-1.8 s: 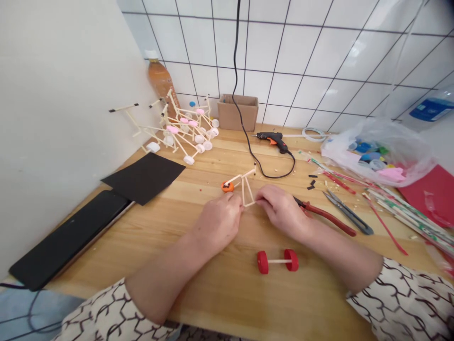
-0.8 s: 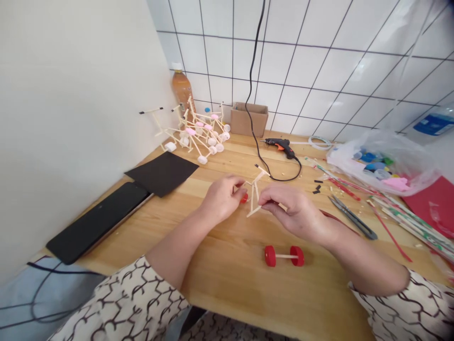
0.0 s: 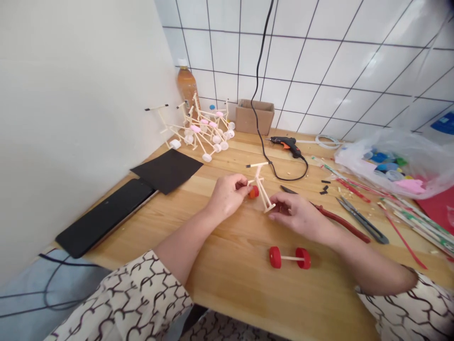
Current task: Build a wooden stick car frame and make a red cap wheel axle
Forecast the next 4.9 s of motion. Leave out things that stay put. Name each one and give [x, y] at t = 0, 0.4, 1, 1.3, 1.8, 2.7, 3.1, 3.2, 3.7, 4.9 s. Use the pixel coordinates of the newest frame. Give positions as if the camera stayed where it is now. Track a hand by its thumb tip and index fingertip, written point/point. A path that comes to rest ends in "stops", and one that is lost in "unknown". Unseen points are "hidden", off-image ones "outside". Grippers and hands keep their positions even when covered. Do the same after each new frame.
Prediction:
wooden stick frame with orange and red cap wheel: [260, 188] [260, 190] [261, 191] [260, 189] [259, 190] [260, 188] [264, 197] [263, 196] [258, 199] [258, 189]
short wooden stick: hidden hidden hidden hidden hidden hidden [288, 212] [287, 211] [283, 214] [268, 195]
left hand: [252, 187]/[250, 191] [251, 188]/[250, 193] [252, 188]/[252, 192] [253, 187]/[253, 190] [253, 186]/[253, 190] [252, 186]/[251, 194] [256, 199]/[257, 201] [255, 200]/[258, 202] [250, 198]/[252, 199] [258, 191]/[260, 200]
right hand: [270, 214]/[267, 213] [264, 215]/[264, 218] [271, 209]/[270, 213] [293, 198]/[292, 204] [302, 213]/[301, 220] [301, 208]/[301, 213] [295, 211]/[295, 215] [294, 210]/[293, 215] [289, 212]/[286, 216] [286, 163]/[286, 168]

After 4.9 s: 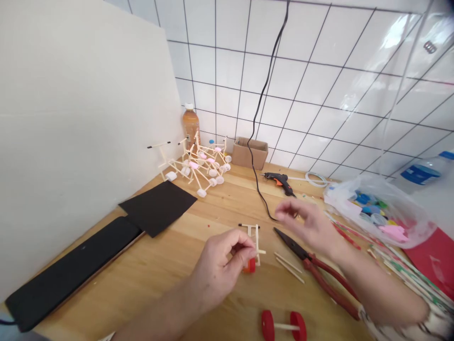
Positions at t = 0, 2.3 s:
black and orange hot glue gun: [280, 181] [346, 234]
left hand: [251, 247]/[252, 257] [250, 259]/[261, 262]
right hand: [278, 212]/[279, 216] [344, 261]/[342, 241]

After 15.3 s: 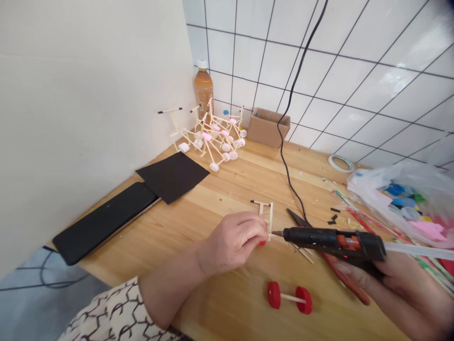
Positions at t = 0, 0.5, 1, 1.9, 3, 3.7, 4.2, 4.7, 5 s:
black and orange hot glue gun: [342, 244] [345, 237] [348, 228] [346, 210] [274, 164] [279, 169] stops

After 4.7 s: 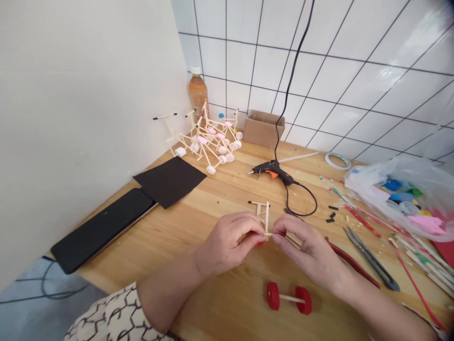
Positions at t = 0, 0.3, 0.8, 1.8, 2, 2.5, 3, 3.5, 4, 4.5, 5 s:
left hand: [265, 235]/[268, 240] [265, 234]/[267, 238] [266, 234]/[267, 238] [262, 233]/[271, 225] stops

